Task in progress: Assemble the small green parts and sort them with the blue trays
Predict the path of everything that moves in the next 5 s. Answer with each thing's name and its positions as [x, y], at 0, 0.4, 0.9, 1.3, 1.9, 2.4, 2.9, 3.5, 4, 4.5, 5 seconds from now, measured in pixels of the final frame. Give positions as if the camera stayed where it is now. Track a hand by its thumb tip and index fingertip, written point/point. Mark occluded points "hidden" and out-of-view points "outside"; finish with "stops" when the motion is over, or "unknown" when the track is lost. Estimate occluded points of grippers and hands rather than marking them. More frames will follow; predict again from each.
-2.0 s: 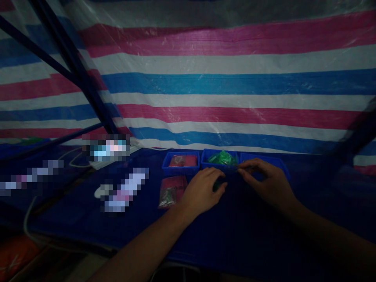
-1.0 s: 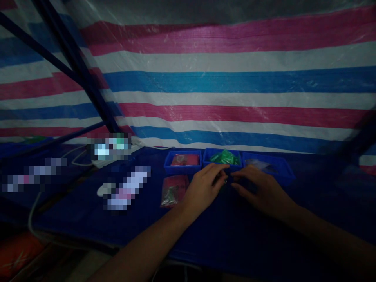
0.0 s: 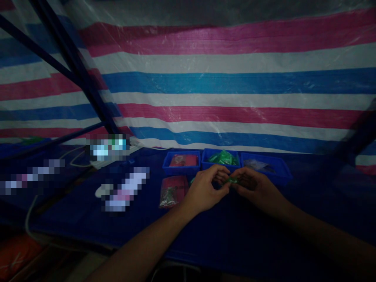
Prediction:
small green parts bag: [232, 181] [229, 180] [230, 178] [233, 176] [224, 175] [233, 172] [228, 176] [230, 176] [226, 177] [225, 169] [225, 168]
left hand: [230, 186]/[232, 175] [228, 185]/[227, 173] [230, 183]/[226, 174] [234, 186]/[233, 174] [228, 179]/[227, 170] [228, 178]/[228, 169] [227, 176]/[229, 169] [228, 179]/[226, 169] [226, 175]/[227, 173] [224, 174]/[222, 162] [223, 172]/[224, 168]
right hand: [232, 186]/[231, 180] [232, 185]/[231, 180] [232, 185]/[231, 179] [235, 179]/[235, 174] [233, 183]/[232, 177] [237, 176]/[241, 174] [234, 182]/[233, 176] [234, 181]/[235, 177] [232, 186]/[231, 182] [235, 183]/[229, 177] [236, 182]/[229, 176]

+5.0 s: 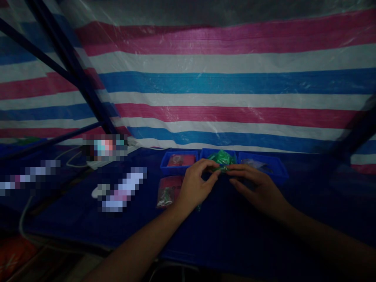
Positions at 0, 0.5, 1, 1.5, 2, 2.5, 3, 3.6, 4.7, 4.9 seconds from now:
small green parts bag: [222, 168] [222, 159] [221, 158] [221, 158] [221, 158] hidden hidden hidden hidden hidden
translucent greenish parts bag: hidden hidden hidden [199, 202] [218, 203] [233, 173] [233, 172] [232, 171] [232, 170] [228, 178]
left hand: [220, 172]/[221, 167] [219, 174]/[220, 162] [220, 176]/[222, 170] [197, 210]/[197, 190] [213, 208]/[224, 202] [230, 176]/[230, 164] [231, 178]/[229, 165] [232, 178]/[230, 168] [227, 171]/[228, 166] [228, 172]/[231, 172]
right hand: [233, 182]/[226, 175] [232, 182]/[226, 165] [230, 185]/[222, 165] [228, 189]/[218, 171] [228, 196]/[219, 179] [232, 179]/[234, 171] [233, 179]/[235, 168] [233, 178]/[233, 169] [240, 175]/[239, 169] [235, 183]/[231, 180]

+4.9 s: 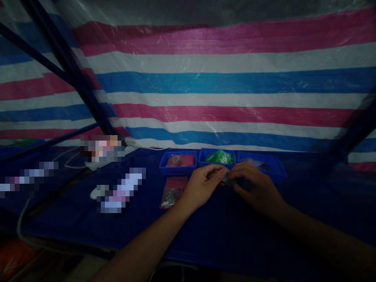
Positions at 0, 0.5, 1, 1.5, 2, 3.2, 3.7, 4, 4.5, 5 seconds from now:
translucent greenish parts bag: [227, 178] [228, 171] [229, 170] [222, 171] [228, 171] [229, 173] [224, 176] [226, 176] [246, 160] [236, 158]
left hand: [227, 171]/[230, 172] [228, 177]/[221, 161] [225, 175]/[224, 166] [223, 174]/[224, 168] [224, 173]/[221, 165] [220, 174]/[225, 176] [227, 184]/[229, 179] [227, 183]/[230, 180] [216, 176]/[217, 173] [209, 174]/[210, 172]
right hand: [234, 182]/[230, 179] [231, 180]/[231, 170] [233, 175]/[236, 171] [237, 172]/[233, 172] [234, 174]/[237, 169] [237, 176]/[235, 176] [236, 179]/[230, 181] [232, 181]/[228, 173] [251, 158]/[246, 156] [244, 163]/[238, 162]

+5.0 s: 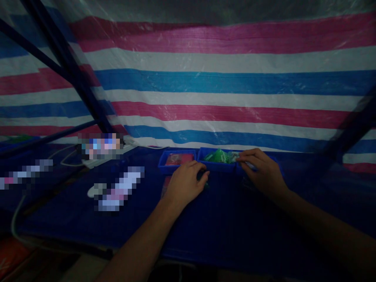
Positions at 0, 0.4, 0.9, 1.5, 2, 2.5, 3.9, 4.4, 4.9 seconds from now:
translucent greenish parts bag: [235, 157] [222, 156] [222, 156] hidden hidden hidden hidden hidden hidden
small green parts bag: [204, 183] [206, 185] [217, 176] [224, 167] [221, 167] [228, 170] [219, 168] [225, 174] [221, 170]
left hand: [208, 173]/[208, 171] [219, 195]/[215, 180] [221, 183]/[224, 166] [221, 174]/[218, 161] [219, 172]/[223, 166] [223, 176]/[222, 165] [220, 172]/[221, 166] [221, 177]/[224, 175] [227, 179]/[228, 177]
right hand: [243, 163]/[236, 161] [230, 174]/[223, 163] [227, 183]/[223, 169] [231, 173]/[235, 168] [231, 178]/[227, 171] [232, 173]/[234, 167] [229, 180]/[228, 169] [232, 177]/[232, 176] [236, 178]/[229, 181]

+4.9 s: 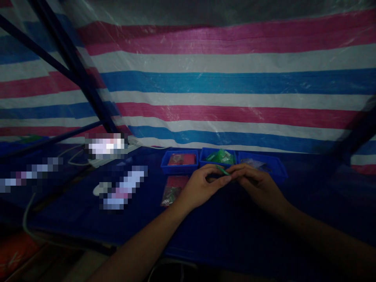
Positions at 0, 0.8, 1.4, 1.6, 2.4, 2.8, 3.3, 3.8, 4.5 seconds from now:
stack of pink plastic bags: [173, 190] [173, 190] [173, 190] [173, 190] [183, 191] [215, 205] [220, 198] stops
small green parts bag: [223, 171] [223, 158] [219, 157] stops
left hand: [229, 179]/[230, 177] [219, 169]/[215, 160] [223, 178]/[226, 177] [218, 173]/[219, 168] [192, 203]/[188, 182] [220, 228]/[233, 204] [230, 185]/[229, 186] [227, 180]/[229, 181] [225, 185]/[229, 183]
right hand: [238, 179]/[231, 181] [237, 173]/[230, 160] [226, 176]/[213, 165] [228, 176]/[218, 167] [267, 211]/[240, 200] [237, 198]/[222, 194] [236, 179]/[232, 173] [233, 178]/[232, 168] [232, 182]/[229, 172]

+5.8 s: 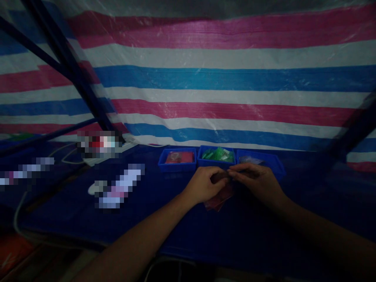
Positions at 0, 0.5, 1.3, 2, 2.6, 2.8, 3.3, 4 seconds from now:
small clear plastic bag: [229, 175] [227, 170] [248, 160] [250, 161] hidden hidden hidden hidden
single pink plastic bag: hidden hidden hidden [216, 181] [231, 174] [228, 169] [240, 172] [223, 169]
left hand: [227, 181]/[228, 181] [229, 175]/[226, 179] [222, 184]/[223, 172] [217, 169]/[220, 164] [227, 178]/[226, 176] [225, 173]/[223, 170] [225, 175]/[224, 172] [225, 172]/[223, 162]
right hand: [231, 175]/[230, 171] [233, 172]/[235, 165] [257, 157]/[252, 155] [230, 196]/[219, 193] [243, 169]/[241, 164] [238, 174]/[239, 162] [243, 168]/[244, 160] [240, 173]/[242, 160]

